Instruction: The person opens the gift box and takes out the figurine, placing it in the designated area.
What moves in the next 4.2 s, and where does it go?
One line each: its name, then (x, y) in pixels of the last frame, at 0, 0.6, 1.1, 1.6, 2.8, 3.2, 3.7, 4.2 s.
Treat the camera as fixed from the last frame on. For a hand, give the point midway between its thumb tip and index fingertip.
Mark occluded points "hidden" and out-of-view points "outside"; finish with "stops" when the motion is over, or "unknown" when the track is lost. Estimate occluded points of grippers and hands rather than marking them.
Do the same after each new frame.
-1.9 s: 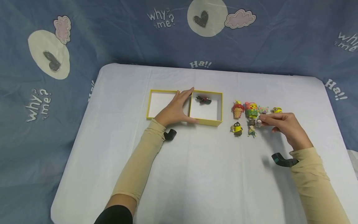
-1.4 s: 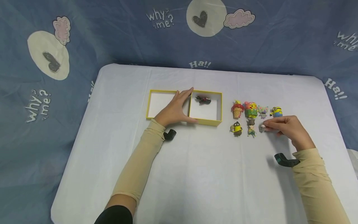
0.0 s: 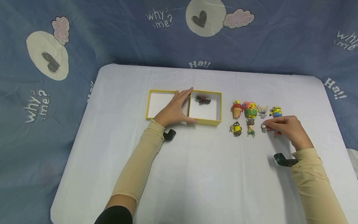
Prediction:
right hand: (258, 122) (258, 117) (247, 115) (230, 109) (208, 98) (204, 96) (200, 95) (200, 95)

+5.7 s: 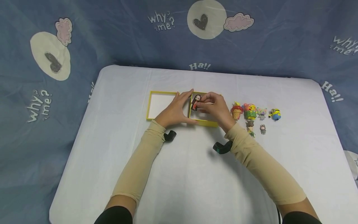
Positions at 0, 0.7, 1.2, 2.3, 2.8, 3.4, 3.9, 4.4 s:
black-haired girl figurine: (196, 103) (195, 103) (204, 104) (241, 111) (255, 115) (270, 119) (275, 125) (275, 127)
right hand: (193, 103) (192, 102) (200, 103) (238, 110) (252, 113) (268, 118) (271, 123) (271, 126)

